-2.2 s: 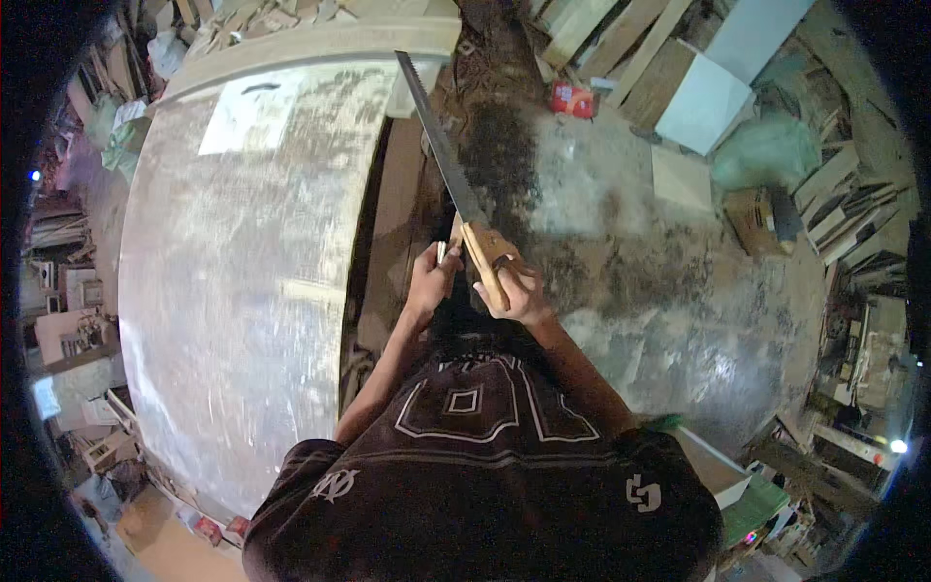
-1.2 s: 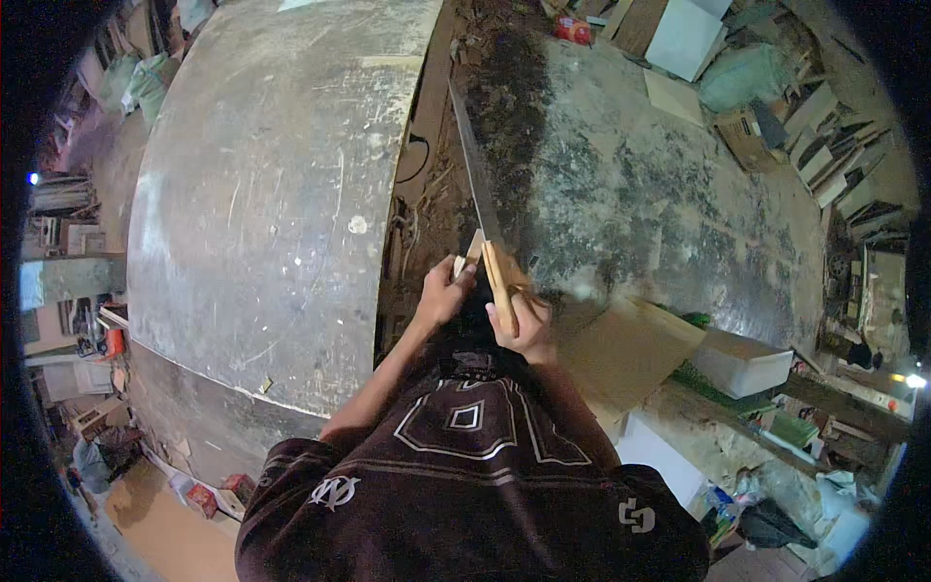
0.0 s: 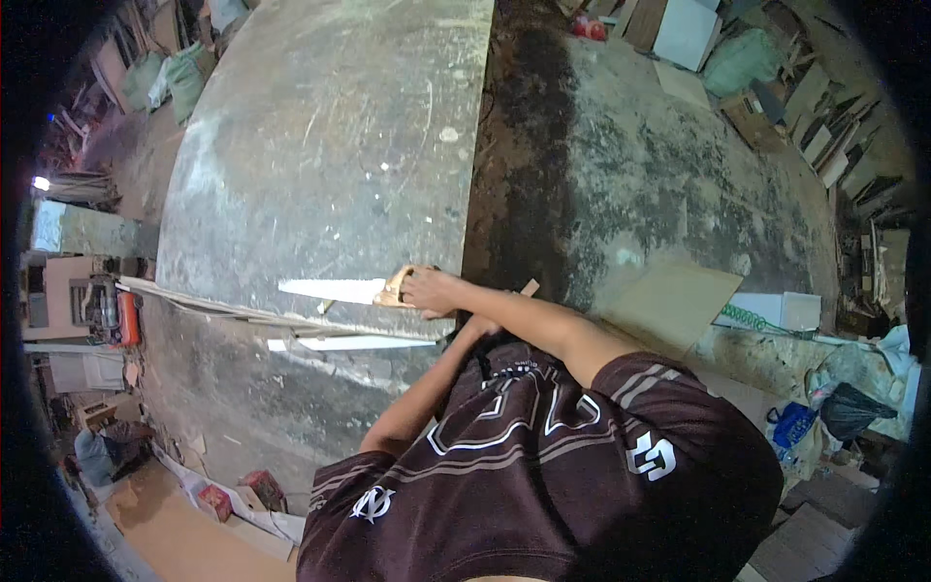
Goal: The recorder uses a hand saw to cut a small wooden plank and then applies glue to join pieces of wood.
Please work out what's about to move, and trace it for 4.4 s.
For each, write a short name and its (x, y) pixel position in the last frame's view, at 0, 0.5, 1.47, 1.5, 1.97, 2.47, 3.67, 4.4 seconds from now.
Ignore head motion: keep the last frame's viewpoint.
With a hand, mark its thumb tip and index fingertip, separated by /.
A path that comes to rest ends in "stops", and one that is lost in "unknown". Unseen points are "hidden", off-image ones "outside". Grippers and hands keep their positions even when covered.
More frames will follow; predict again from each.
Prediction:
hand saw with wooden handle: (354, 291) (384, 253) hidden hidden hidden hidden hidden hidden
short flat wooden strip: (537, 256) (529, 205) outside outside outside outside outside outside
longer narrow wooden strip: (528, 291) (555, 182) outside outside outside outside outside outside
left hand: (523, 314)/(525, 297) (545, 205)/(544, 209) outside/(586, 3) outside outside outside outside outside
right hand: (423, 319)/(411, 296) (561, 177)/(565, 178) outside/(591, 3) outside outside outside outside outside

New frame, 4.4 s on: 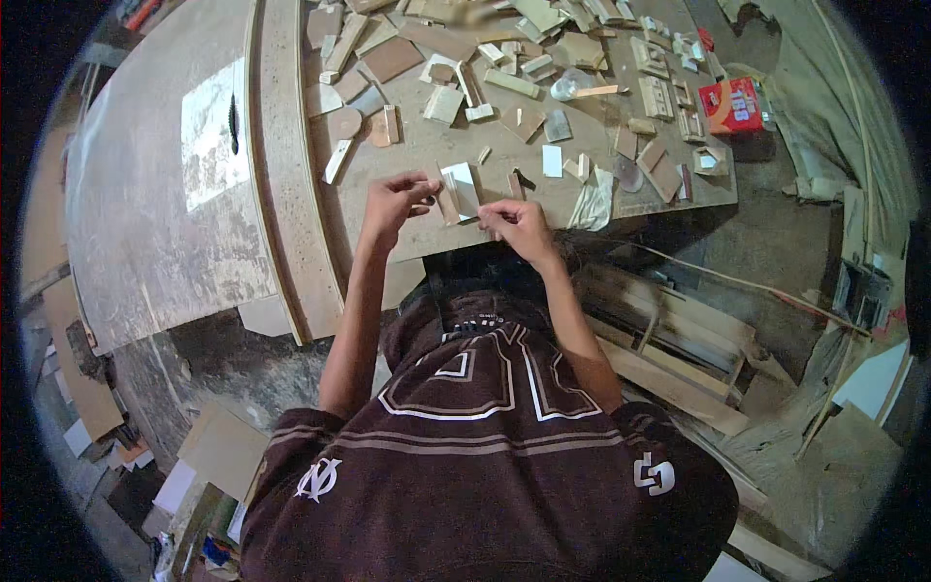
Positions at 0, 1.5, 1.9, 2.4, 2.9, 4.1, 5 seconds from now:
short flat wooden strip: (444, 196) (398, 195) (441, 191) (449, 189) stops
longer narrow wooden strip: (518, 192) (456, 196) (513, 184) stops
left hand: (430, 183)/(430, 183) (389, 179)/(385, 178) (432, 179)/(430, 177) (444, 176)/(438, 174) stops
right hand: (488, 214)/(487, 211) (469, 222)/(467, 213) (512, 205)/(518, 196) (466, 214)/(466, 218) stops

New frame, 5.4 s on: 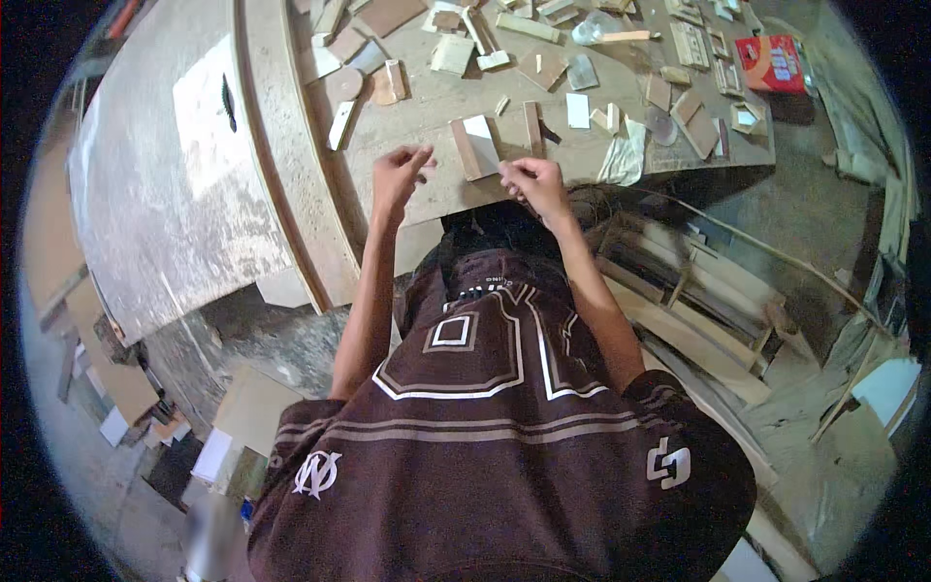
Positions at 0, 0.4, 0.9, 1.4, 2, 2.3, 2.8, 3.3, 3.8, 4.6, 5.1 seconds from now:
short flat wooden strip: (465, 150) (459, 151) (457, 150) (464, 173) (452, 190) (472, 208) (451, 218) (502, 170) (532, 212) (491, 268) (530, 244)
wooden glue spreader stick with white tip: (626, 36) (626, 36) (626, 36) (626, 36) (626, 36) (626, 36) (623, 30) (692, 62) (723, 275) (630, 362) (690, 206)
left hand: (431, 148)/(430, 157) (436, 151)/(435, 160) (452, 150)/(448, 155) (458, 178)/(455, 177) (448, 207)/(466, 184) (470, 227)/(471, 193) (457, 233)/(442, 191) (505, 176)/(488, 129) (520, 203)/(559, 175) (463, 264)/(539, 220) (514, 262)/(548, 206)
right hand: (499, 169)/(500, 176) (472, 184)/(483, 183) (471, 182)/(475, 181) (490, 206)/(497, 196) (604, 90)/(615, 95) (622, 46)/(652, 49) (640, 25)/(639, 30) (742, 72)/(727, 74) (749, 313)/(777, 292) (680, 382)/(694, 398) (776, 238)/(761, 226)

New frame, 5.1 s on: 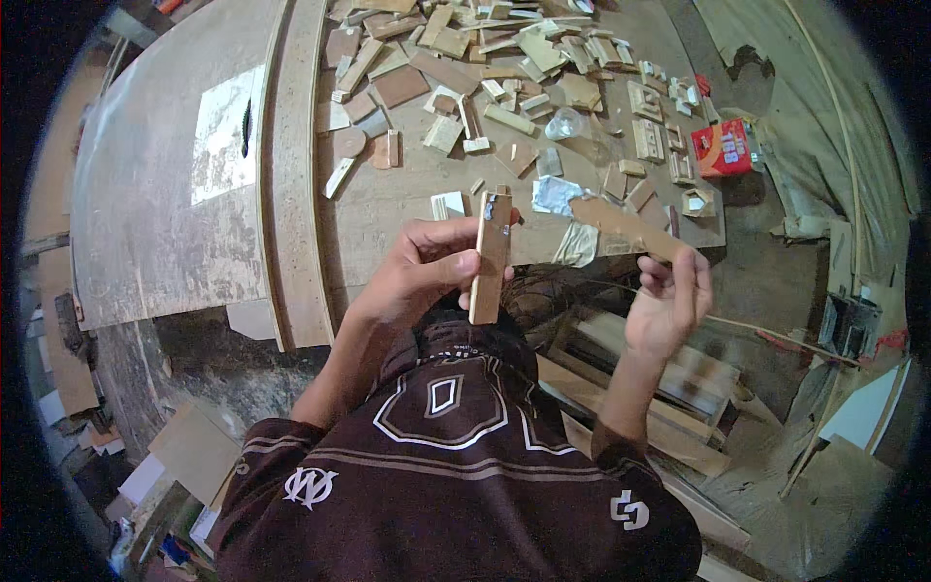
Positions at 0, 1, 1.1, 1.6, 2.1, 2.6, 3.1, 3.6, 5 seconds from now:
short flat wooden strip: (490, 258) (510, 258) (505, 255) (503, 247) (505, 233) (466, 223) (428, 223) (424, 218) (418, 222)
wooden glue spreader stick with white tip: (611, 220) (581, 224) (583, 220) (573, 206) (583, 194) (629, 123) (594, 115) (594, 113) (587, 117)
left hand: (478, 259)/(507, 235) (502, 260)/(520, 238) (499, 255)/(518, 242) (492, 246)/(509, 236) (495, 224)/(511, 228) (455, 220)/(471, 224) (416, 218)/(433, 220) (413, 214)/(427, 209) (405, 217)/(420, 213)
right hand: (696, 257)/(684, 253) (636, 233)/(627, 231) (633, 229)/(624, 228) (616, 215)/(608, 216) (613, 210)/(605, 211) (642, 141)/(639, 147) (592, 123)/(594, 127) (597, 121)/(596, 127) (591, 127)/(587, 133)

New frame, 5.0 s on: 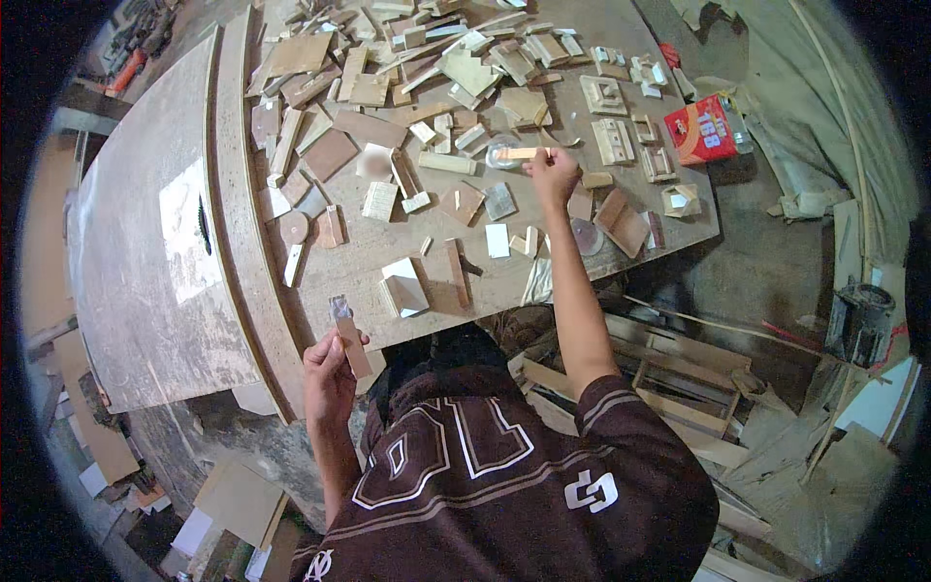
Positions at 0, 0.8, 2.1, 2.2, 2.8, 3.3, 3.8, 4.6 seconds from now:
short flat wooden strip: (349, 336) (350, 337) (361, 359) (352, 366) (355, 360) (380, 355) (376, 361) (386, 339)
wooden glue spreader stick with white tip: (522, 153) (524, 152) (446, 387) (449, 393) (475, 345) (488, 300) (460, 289) (473, 274)
left hand: (335, 338)/(352, 324) (336, 341)/(353, 325) (328, 349)/(384, 324) (317, 355)/(374, 332) (325, 358)/(371, 334) (360, 361)/(395, 341) (355, 365)/(394, 343) (365, 346)/(390, 317)
right hand: (540, 149)/(537, 157) (548, 148)/(544, 154) (536, 454)/(526, 450) (540, 460)/(524, 458) (574, 428)/(577, 405) (575, 309)/(562, 293) (548, 289)/(536, 274) (547, 269)/(536, 259)

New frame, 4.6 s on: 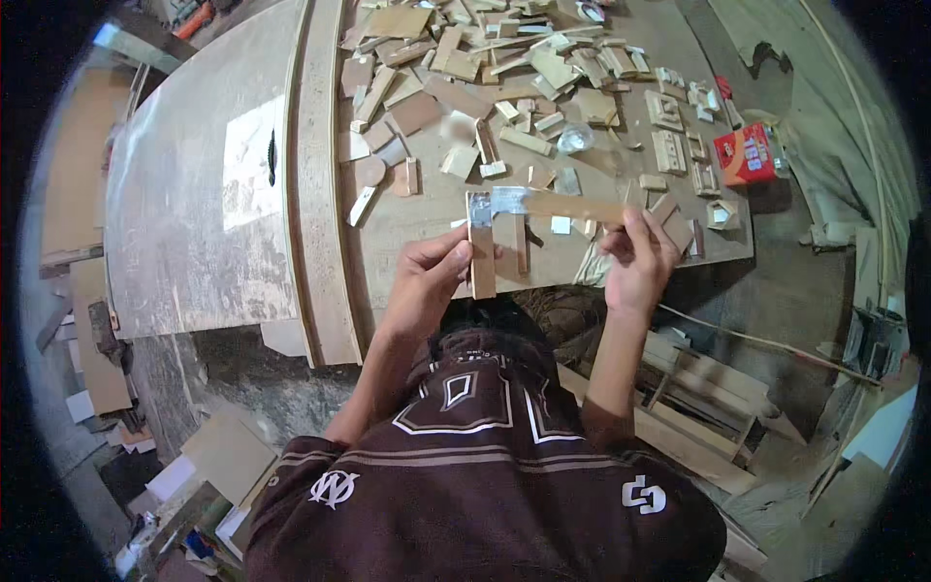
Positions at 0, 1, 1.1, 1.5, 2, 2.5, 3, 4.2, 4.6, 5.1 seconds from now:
short flat wooden strip: (482, 244) (478, 228) (480, 227) (464, 203) (436, 196) (433, 205) (431, 207) (448, 244) (449, 245) (449, 227)
wooden glue spreader stick with white tip: (564, 207) (544, 212) (549, 193) (548, 191) (503, 257) (488, 261) (497, 264) (520, 186) (501, 197) (531, 212)
left hand: (463, 244)/(487, 229) (463, 224)/(480, 212) (465, 225)/(484, 215) (447, 206)/(465, 189) (425, 205)/(440, 187) (407, 202)/(430, 189) (403, 213)/(429, 192) (432, 241)/(461, 232) (432, 242)/(458, 238) (429, 228)/(456, 223)
right hand: (628, 208)/(618, 202) (602, 189)/(592, 191) (612, 175)/(599, 176) (631, 241)/(631, 225) (575, 323)/(567, 299) (564, 326)/(553, 308) (580, 309)/(570, 294) (594, 179)/(583, 180) (573, 183)/(563, 182) (592, 198)/(582, 197)

